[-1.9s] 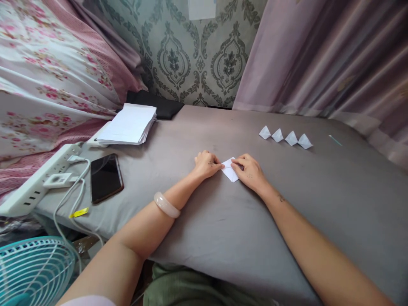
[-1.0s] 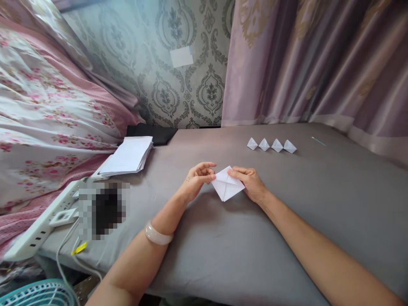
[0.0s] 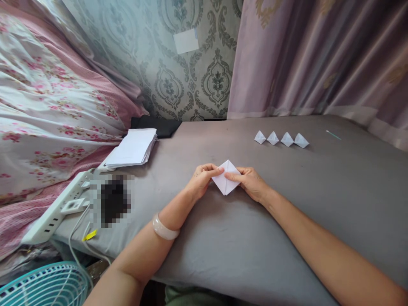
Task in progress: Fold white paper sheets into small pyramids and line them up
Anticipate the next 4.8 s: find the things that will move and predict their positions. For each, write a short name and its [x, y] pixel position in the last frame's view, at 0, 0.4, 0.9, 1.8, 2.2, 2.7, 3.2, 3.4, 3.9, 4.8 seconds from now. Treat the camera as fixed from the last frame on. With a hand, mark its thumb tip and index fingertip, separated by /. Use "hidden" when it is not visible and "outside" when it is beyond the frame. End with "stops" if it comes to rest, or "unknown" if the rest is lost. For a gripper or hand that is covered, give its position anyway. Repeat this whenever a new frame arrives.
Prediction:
folded white paper: [226, 178] [223, 175] [228, 169] stops
left hand: [225, 169]/[220, 174] [224, 164]/[219, 170] [224, 172]/[220, 171] [220, 172]/[224, 171] [221, 176]/[221, 177] [219, 170]/[218, 172] [220, 170]/[217, 173] [220, 169]/[215, 175] [218, 170]/[216, 175] [217, 170]/[220, 167]
right hand: [225, 174]/[223, 175] [222, 173]/[221, 171] [233, 161]/[228, 162] [236, 171]/[232, 173] [237, 179]/[238, 182] [241, 174]/[243, 180] stops

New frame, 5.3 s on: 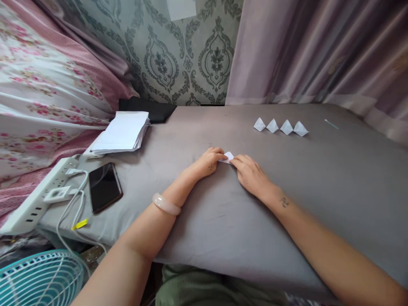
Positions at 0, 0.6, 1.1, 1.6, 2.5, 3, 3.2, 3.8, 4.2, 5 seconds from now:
folded white paper: [228, 157] [228, 157] [229, 158] [229, 158] [231, 162] [235, 155] [229, 147] [228, 145] [231, 149] [232, 159]
left hand: [214, 160]/[229, 160] [216, 160]/[230, 158] [219, 162]/[231, 157] [223, 159]/[229, 153] [231, 158]/[228, 160] [230, 158]/[229, 160] [227, 153]/[224, 156] [226, 152]/[225, 153] [228, 154]/[228, 155] [229, 154]/[227, 162]
right hand: [238, 166]/[228, 165] [226, 169]/[226, 164] [229, 172]/[232, 164] [235, 163]/[234, 163] [233, 157]/[234, 154] [235, 154]/[235, 158] [232, 156]/[234, 147] [238, 156]/[232, 143] [235, 154]/[233, 154] [238, 157]/[232, 162]

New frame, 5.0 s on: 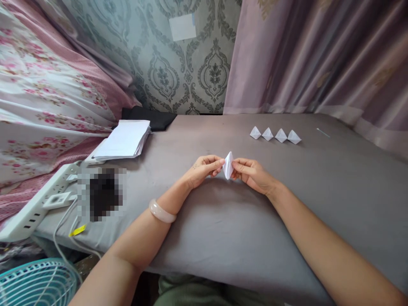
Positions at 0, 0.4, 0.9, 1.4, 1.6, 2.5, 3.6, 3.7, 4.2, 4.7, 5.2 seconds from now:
folded white paper: [228, 166] [229, 166] [227, 157] [224, 165] [223, 164] [226, 161] [229, 172] stops
left hand: [225, 161]/[224, 168] [227, 166]/[221, 167] [226, 163]/[219, 157] [226, 160]/[226, 160] [223, 158]/[222, 159] [224, 160]/[221, 162] [229, 168]/[222, 174] [225, 169]/[222, 170] [224, 180]/[226, 175] [225, 176]/[225, 178] [222, 171]/[222, 174]
right hand: [233, 163]/[229, 168] [232, 162]/[232, 167] [230, 161]/[234, 152] [225, 165]/[228, 157] [226, 164]/[224, 162] [230, 159]/[226, 164] [230, 165]/[231, 173] [230, 167]/[232, 175] [233, 172]/[227, 172] [235, 180]/[228, 178] [235, 174]/[232, 177]

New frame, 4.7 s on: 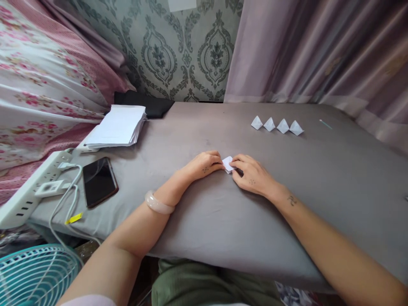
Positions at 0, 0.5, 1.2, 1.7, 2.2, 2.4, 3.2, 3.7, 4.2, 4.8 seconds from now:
left hand: [225, 166]/[224, 168] [222, 161]/[222, 164] [222, 161]/[221, 163] [221, 159]/[220, 163] [222, 160]/[219, 164] [222, 160]/[219, 163] [223, 158]/[230, 157] [224, 158]/[232, 159] [222, 159]/[222, 154] [207, 147]/[209, 150]
right hand: [235, 170]/[228, 168] [235, 164]/[232, 167] [238, 162]/[236, 166] [236, 161]/[237, 166] [236, 161]/[237, 167] [236, 161]/[238, 167] [238, 161]/[243, 163] [237, 165]/[228, 161] [224, 169]/[226, 160] [223, 168]/[223, 160]

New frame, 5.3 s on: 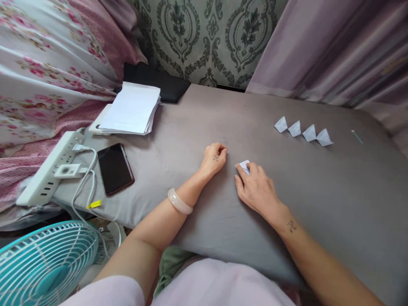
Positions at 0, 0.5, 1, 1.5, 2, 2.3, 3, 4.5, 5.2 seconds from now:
folded white paper: [244, 167] [242, 168] [243, 168] [253, 160] [259, 173] [257, 161] [248, 162] [242, 166] [242, 166]
left hand: [225, 149]/[227, 152] [227, 152]/[229, 155] [241, 167]/[239, 165] [249, 163]/[243, 152] [258, 174]/[253, 166] [253, 168]/[244, 163] [244, 163]/[245, 159] [235, 164]/[234, 165] [234, 164]/[233, 166]
right hand: [237, 176]/[237, 165] [245, 177]/[242, 169] [248, 170]/[243, 168] [254, 166]/[254, 156] [255, 170]/[250, 171] [257, 169]/[251, 163] [258, 167]/[249, 164] [248, 168]/[248, 174] [248, 168]/[252, 176]

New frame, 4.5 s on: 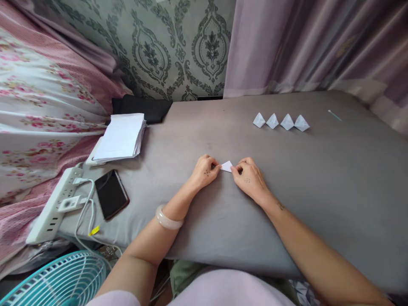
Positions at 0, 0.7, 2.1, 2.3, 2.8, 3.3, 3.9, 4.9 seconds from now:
left hand: [219, 166]/[219, 168] [219, 167]/[219, 168] [219, 166]/[218, 169] [216, 164]/[215, 171] [216, 166]/[216, 170] [217, 166]/[216, 169] [222, 170]/[218, 171] [231, 171]/[227, 172]
right hand: [233, 168]/[234, 173] [233, 167]/[238, 174] [222, 183]/[221, 168] [222, 183]/[221, 168] [222, 182]/[221, 168] [224, 176]/[221, 172] [227, 168]/[228, 160] [231, 167]/[229, 168]

